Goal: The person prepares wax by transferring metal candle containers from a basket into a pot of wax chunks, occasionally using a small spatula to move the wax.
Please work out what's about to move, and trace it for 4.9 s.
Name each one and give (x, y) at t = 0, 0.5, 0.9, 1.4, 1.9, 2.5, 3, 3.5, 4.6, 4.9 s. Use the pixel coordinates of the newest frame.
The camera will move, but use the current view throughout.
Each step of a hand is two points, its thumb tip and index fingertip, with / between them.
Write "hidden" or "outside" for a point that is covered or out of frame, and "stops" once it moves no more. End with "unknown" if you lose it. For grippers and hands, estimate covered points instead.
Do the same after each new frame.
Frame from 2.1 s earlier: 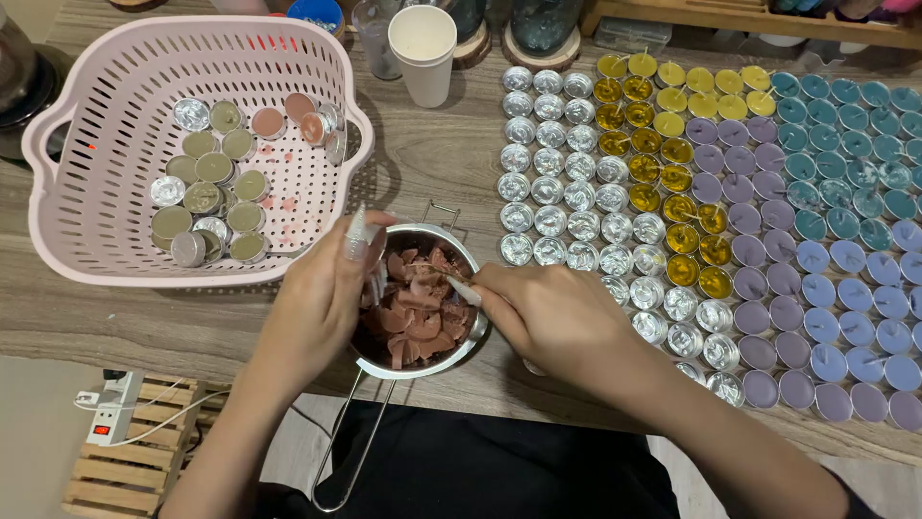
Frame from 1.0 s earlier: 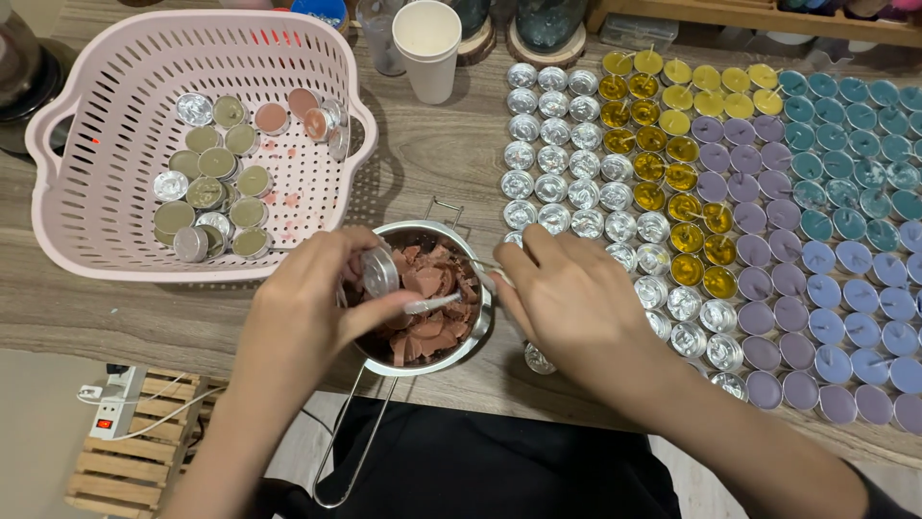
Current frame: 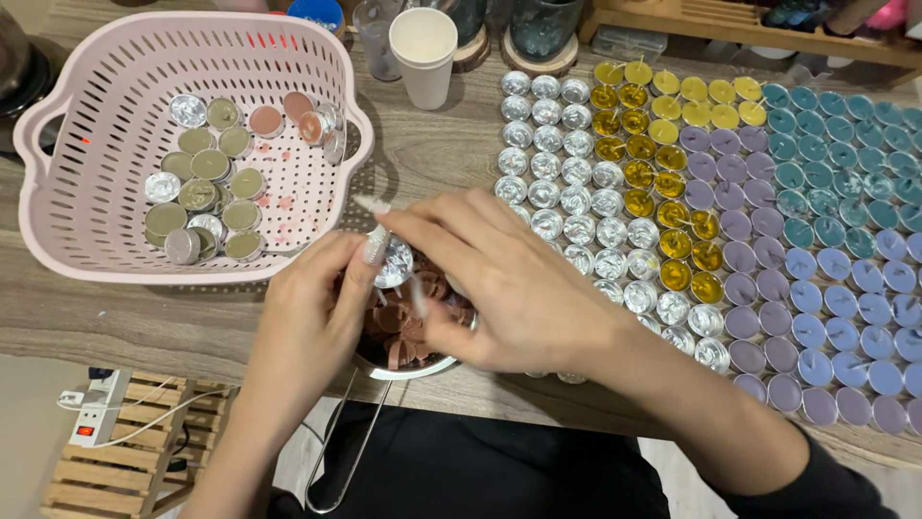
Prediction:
metal tealight cup with reddish wax: (390, 264) (403, 265) (399, 265) (393, 271) (591, 215) (509, 318) (502, 312) stops
metal tealight cup with reddish wax: (311, 127) (311, 127) (311, 127) (311, 127) (311, 127) (311, 127) (311, 127) (311, 127) (297, 105) (295, 117)
small spatula with cream handle: hidden hidden hidden hidden (474, 292) (474, 292) (474, 292) (474, 292) (501, 301) (491, 309)
left hand: (373, 251)/(370, 249) (391, 262)/(389, 257) (342, 246)/(372, 248) (370, 235)/(366, 256) (322, 230)/(334, 206) (299, 251)/(285, 228) (302, 245)/(289, 229) (183, 209)/(123, 166) (292, 132)/(284, 77) (293, 130)/(290, 80)
right hand: (426, 303)/(390, 217) (400, 302)/(391, 218) (395, 298)/(397, 225) (387, 302)/(388, 233) (559, 255)/(600, 181) (512, 368)/(515, 316) (514, 367)/(529, 324) (527, 300)/(545, 243) (507, 330)/(493, 283) (500, 335)/(481, 287)

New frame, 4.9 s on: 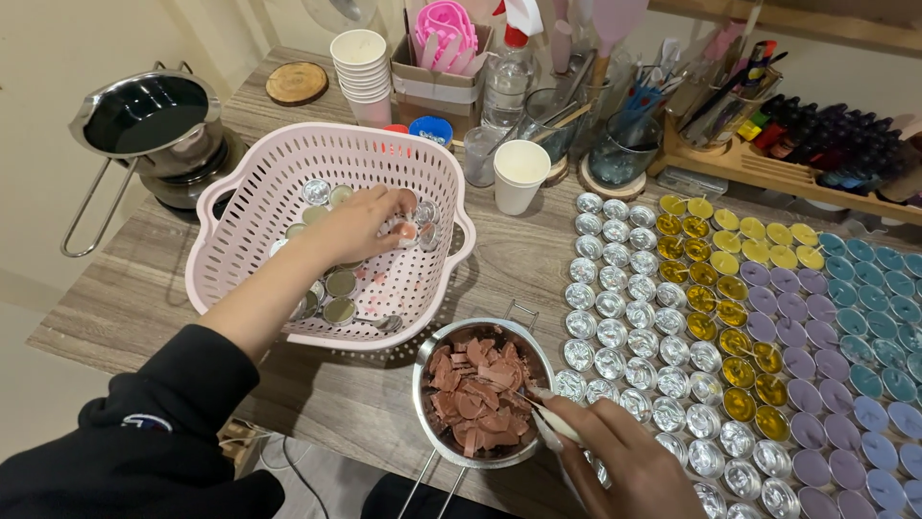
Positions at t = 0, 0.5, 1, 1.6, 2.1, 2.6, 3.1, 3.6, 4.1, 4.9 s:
metal tealight cup with reddish wax: (405, 231) (388, 264) (394, 273) (386, 277) (369, 250) (415, 323) (439, 337) (450, 336) (450, 338) (461, 351)
small spatula with cream handle: (556, 421) (565, 424) (561, 422) (555, 387) (561, 372) (559, 398) (545, 409) (494, 369) (479, 369) (502, 383)
left hand: (400, 239)/(405, 204) (390, 240)/(386, 222) (393, 279)/(376, 245) (387, 283)/(375, 256) (377, 260)/(370, 233) (440, 346)/(436, 303) (414, 318)/(462, 307) (440, 333)/(467, 306) (442, 335)/(464, 305) (461, 356)/(458, 311)
right hand: (562, 449)/(548, 399) (569, 451)/(556, 396) (564, 446)/(552, 394) (559, 400)/(552, 367) (556, 387)/(553, 365) (552, 408)/(552, 386) (537, 422)/(526, 397) (508, 413)/(503, 380) (496, 403)/(495, 395) (505, 392)/(478, 367)

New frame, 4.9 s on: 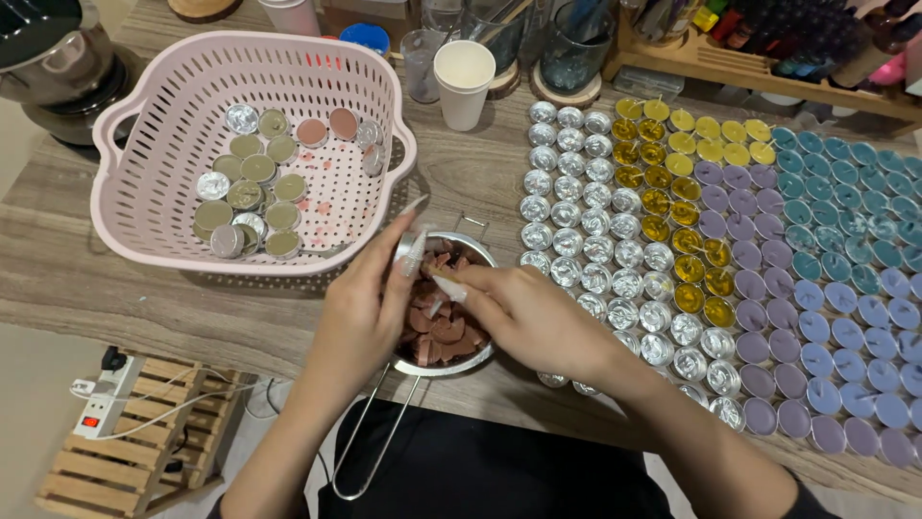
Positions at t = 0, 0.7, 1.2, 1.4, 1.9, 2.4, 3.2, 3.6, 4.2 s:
metal tealight cup with reddish wax: (409, 252) (409, 257) (408, 254) (401, 253) (382, 251) (406, 258) (404, 257) (396, 260) (418, 269)
small spatula with cream handle: (454, 281) (456, 288) (452, 272) (451, 275) (463, 284) (453, 274) (472, 281) (449, 273) (515, 286)
left hand: (410, 256)/(404, 211) (413, 253)/(406, 229) (392, 229)/(419, 230) (379, 223)/(427, 244) (356, 224)/(404, 231) (390, 243)/(410, 242) (393, 233)/(412, 227) (374, 230)/(430, 241) (446, 290)/(411, 245)
right hand: (456, 287)/(428, 267) (451, 295)/(430, 283) (467, 288)/(453, 293) (472, 294)/(452, 282) (483, 306)/(477, 282) (476, 289)/(463, 252) (495, 306)/(482, 262) (465, 300)/(460, 259) (527, 306)/(524, 280)

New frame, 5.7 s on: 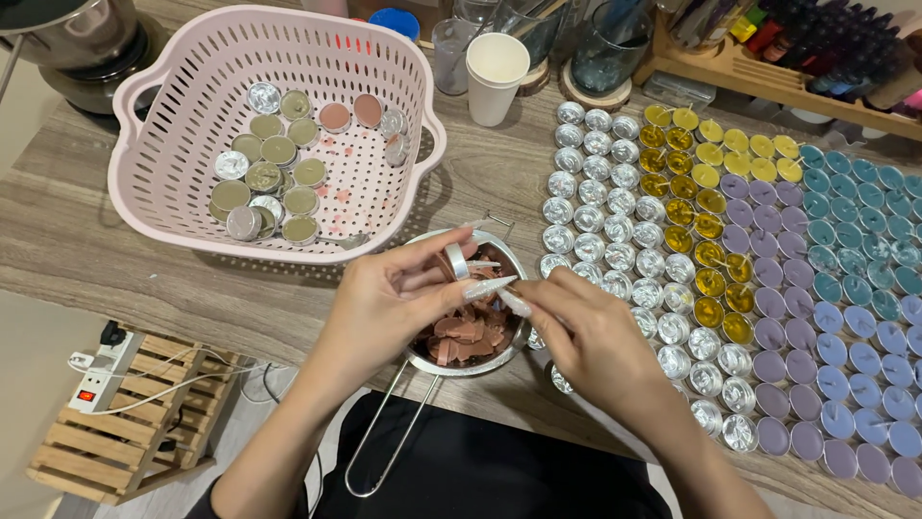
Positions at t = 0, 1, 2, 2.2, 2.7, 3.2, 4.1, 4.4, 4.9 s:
metal tealight cup with reddish wax: (455, 262) (464, 267) (461, 261) (454, 257) (459, 266) (460, 262) (446, 261) (432, 259) (443, 254)
small spatula with cream handle: (519, 296) (514, 290) (541, 300) (546, 305) (541, 298) (519, 289) (538, 276) (544, 279) (541, 285)
left hand: (466, 290)/(466, 230) (480, 307)/(469, 236) (471, 295)/(468, 226) (460, 291)/(457, 203) (462, 300)/(461, 240) (463, 292)/(458, 237) (455, 290)/(445, 206) (449, 290)/(446, 233) (441, 296)/(444, 228)
right hand: (530, 313)/(520, 288) (528, 300)/(516, 277) (520, 301)/(503, 282) (511, 305)/(495, 296) (511, 293)/(498, 287) (513, 305)/(505, 287) (553, 291)/(543, 273) (562, 295)/(553, 278) (525, 290)/(531, 264)

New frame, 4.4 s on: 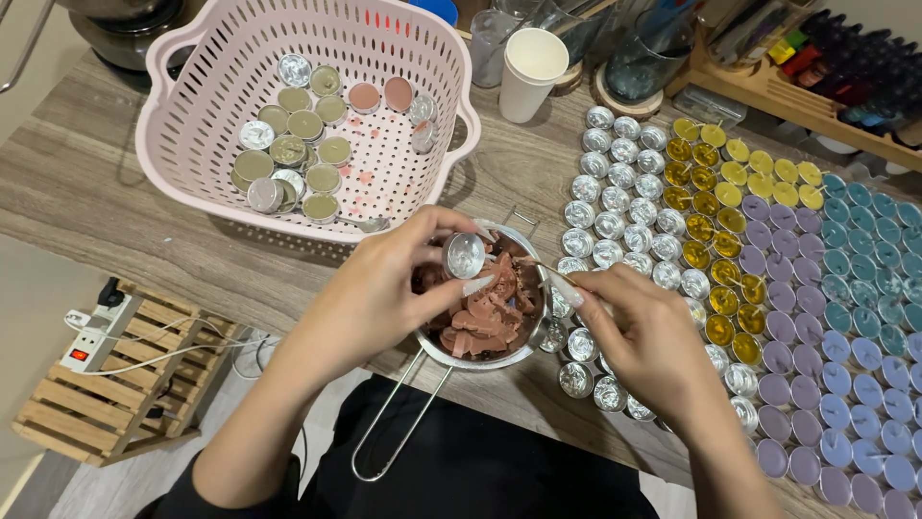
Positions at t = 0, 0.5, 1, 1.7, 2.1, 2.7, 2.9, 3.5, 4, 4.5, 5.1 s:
metal tealight cup with reddish wax: (464, 254) (475, 249) (472, 246) (517, 266) (668, 270) (544, 366) (543, 381) (531, 375) (550, 370) stops
small spatula with cream handle: (568, 283) (564, 288) (544, 317) stops
left hand: (479, 286)/(480, 228) (467, 291)/(475, 223) (467, 285)/(473, 216) (476, 311)/(502, 229) (495, 299)/(501, 207) (473, 248)/(481, 199) (466, 247)/(476, 201) (462, 244)/(474, 199) (469, 247)/(473, 207) (458, 244)/(462, 206) (460, 245)/(471, 207)
right hand: (585, 299)/(576, 282) (549, 292)/(556, 266) (548, 278)/(544, 242) (499, 299)/(501, 243) (616, 303)/(645, 241) (541, 429)/(535, 391) (542, 442)/(533, 398) (525, 452)/(522, 393) (523, 432)/(550, 368) (524, 421)/(553, 359) (508, 397)/(566, 331)

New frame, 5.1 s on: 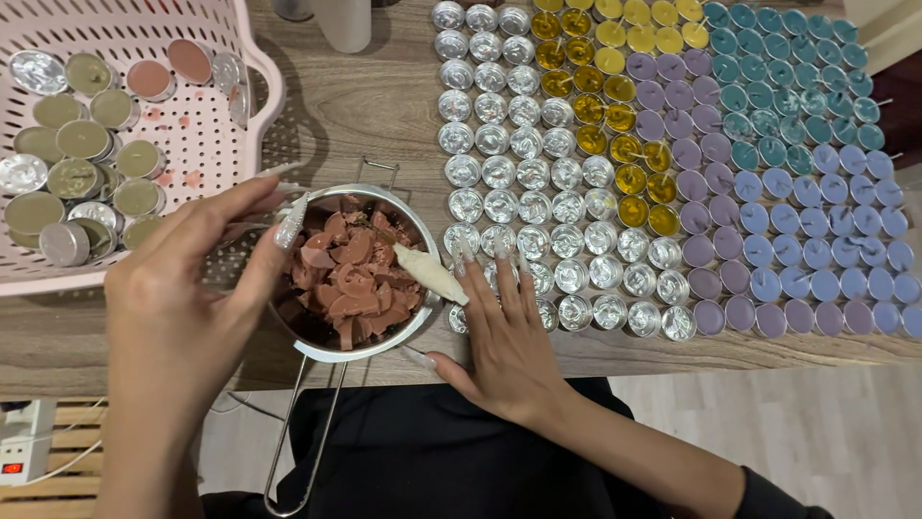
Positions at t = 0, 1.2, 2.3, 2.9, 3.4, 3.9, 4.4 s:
left hand: (276, 235)/(270, 186) (285, 234)/(275, 178) (339, 283)/(347, 233) (304, 261)/(303, 210) (298, 261)/(306, 220) (306, 255)/(309, 219) (281, 269)/(289, 271)
right hand: (431, 360)/(470, 274) (421, 351)/(459, 282) (463, 362)/(468, 292) (461, 357)/(471, 283) (477, 373)/(454, 331) (481, 378)/(459, 333) (503, 380)/(473, 338)

